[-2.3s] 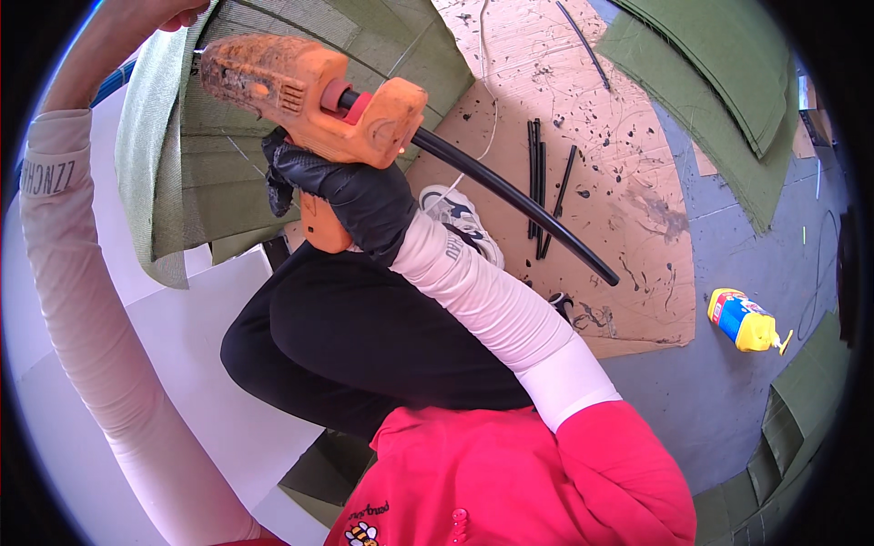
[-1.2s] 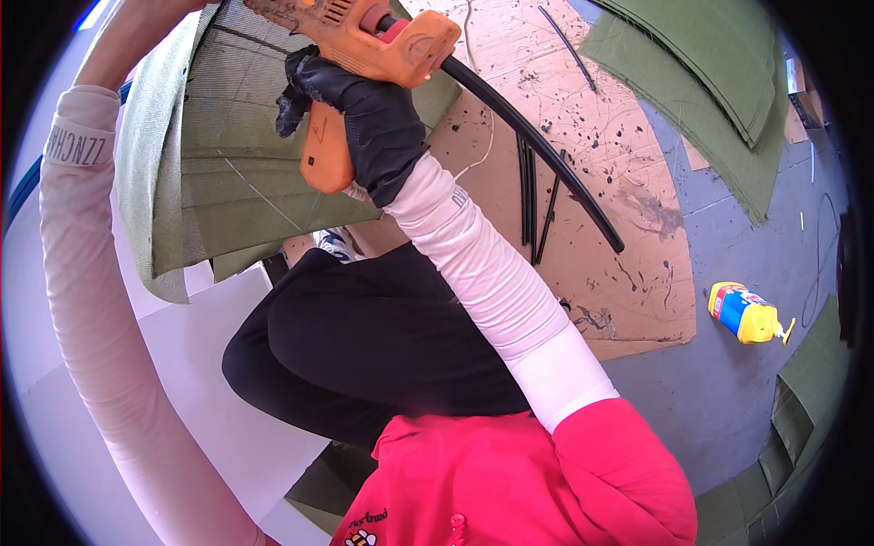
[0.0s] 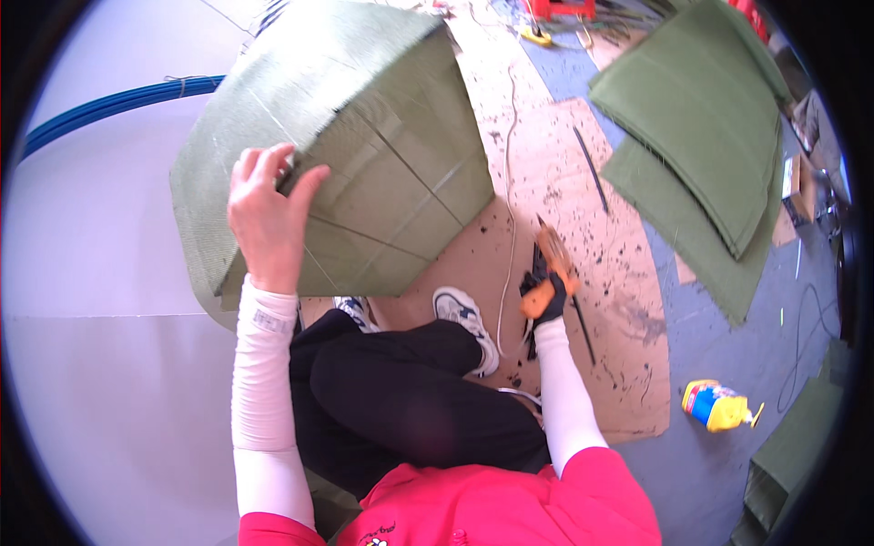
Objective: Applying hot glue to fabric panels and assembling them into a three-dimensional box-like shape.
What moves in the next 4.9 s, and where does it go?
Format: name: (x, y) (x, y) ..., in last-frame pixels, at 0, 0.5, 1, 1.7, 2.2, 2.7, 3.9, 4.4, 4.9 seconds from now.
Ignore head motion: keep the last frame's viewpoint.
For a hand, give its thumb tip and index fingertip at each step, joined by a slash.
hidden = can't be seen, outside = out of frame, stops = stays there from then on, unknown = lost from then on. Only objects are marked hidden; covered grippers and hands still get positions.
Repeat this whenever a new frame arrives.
orange hot glue gun: (553, 266) (558, 305) (556, 310) (552, 319) stops
left hand: (319, 165)/(292, 148) (330, 170)/(309, 158) (338, 170)/(325, 176) (347, 164)/(335, 173) (344, 166)/(334, 175) (345, 168)/(333, 174) (354, 167)/(323, 144) (338, 158)/(319, 140) (346, 161)/(318, 135)
right hand: (556, 273)/(544, 264) (570, 319)/(573, 320) (409, 0)/outside (399, 101)/(391, 34) (373, 115)/(370, 61) (342, 134)/(351, 114) (373, 169)/(379, 84) (413, 93)/(455, 21) (467, 38)/outside

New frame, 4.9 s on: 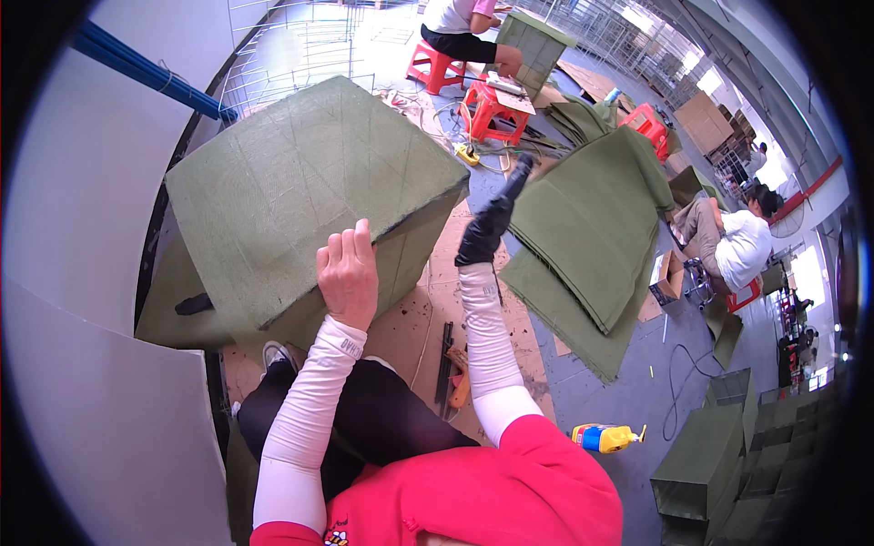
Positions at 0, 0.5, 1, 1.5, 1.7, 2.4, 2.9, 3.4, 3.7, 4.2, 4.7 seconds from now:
green fabric-covered wire box: (317, 205) (317, 205) (317, 205) (317, 205) (317, 205) (317, 205) (317, 205) (317, 205) (317, 205) (309, 221) (314, 213)
left hand: (370, 244)/(366, 221) (377, 247)/(371, 216) (351, 251)/(340, 219) (366, 236)/(360, 208) (364, 241)/(357, 207) (303, 294)/(287, 261) (302, 296)/(281, 262) (279, 292)/(245, 257) (168, 206)/(157, 196) (211, 180)/(189, 168) (196, 163)/(177, 152)
right hand: (482, 194)/(507, 167) (555, 182)/(590, 158) (369, 200)/(404, 142) (364, 216)/(375, 159) (359, 235)/(384, 159) (385, 248)/(404, 169) (379, 232)/(406, 159) (465, 205)/(481, 174) (473, 238)/(480, 217) (250, 319)/(265, 202) (437, 257)/(443, 222)

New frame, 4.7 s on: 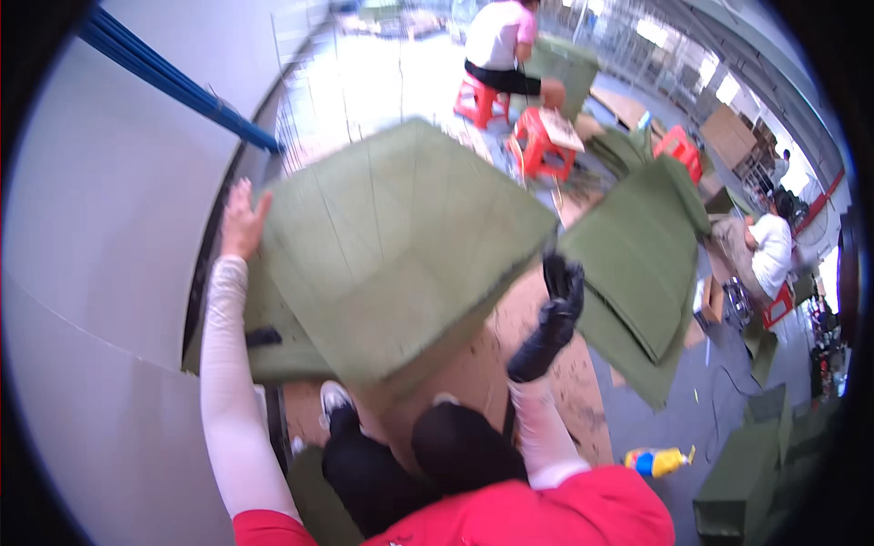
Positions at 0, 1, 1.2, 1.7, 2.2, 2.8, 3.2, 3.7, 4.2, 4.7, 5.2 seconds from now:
orange hot glue gun: (535, 419) (535, 419) (535, 419) (535, 419) (535, 419) (535, 419) (535, 419) (535, 419) (535, 419) (528, 406) (551, 401)
green fabric-covered wire box: (403, 253) (398, 245) (390, 254) (394, 248) (389, 248) (381, 253) (394, 261) (394, 261) (394, 261) (394, 261) (420, 261)
left hand: (273, 190)/(248, 176) (271, 309)/(272, 312) (251, 310)/(235, 298) (365, 324)/(334, 270) (331, 344)/(293, 312) (286, 335)/(268, 324) (532, 424)/(535, 406) (599, 459)/(604, 454) (505, 393)/(507, 384) (431, 392)/(429, 389) (500, 253)/(512, 231)
right hand: (553, 307)/(551, 271) (527, 180)/(506, 183) (558, 189)/(533, 173) (506, 246)/(527, 192) (562, 284)/(585, 235) (508, 304)/(521, 237) (618, 340)/(584, 273) (635, 367)/(623, 356) (557, 411)/(559, 411) (507, 416)/(510, 419) (534, 312)/(533, 303)

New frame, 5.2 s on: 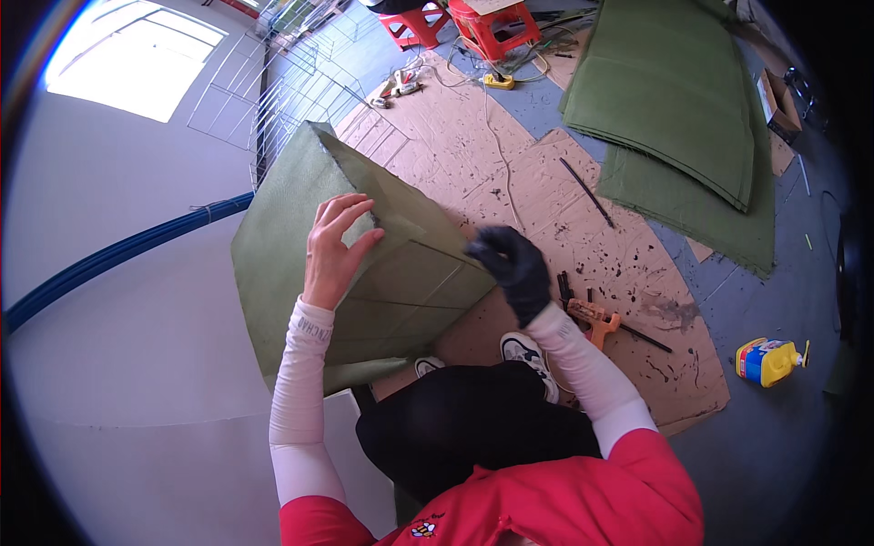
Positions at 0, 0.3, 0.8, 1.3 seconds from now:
green fabric-covered wire box: (355, 259) (343, 246) (342, 236) (348, 226)
left hand: (373, 232)/(370, 203) (380, 245)/(370, 205) (383, 254)/(381, 222) (388, 265)/(377, 236)
right hand: (480, 251)/(483, 237) (423, 219)/(428, 198) (406, 245)/(408, 210) (408, 262)/(404, 240)

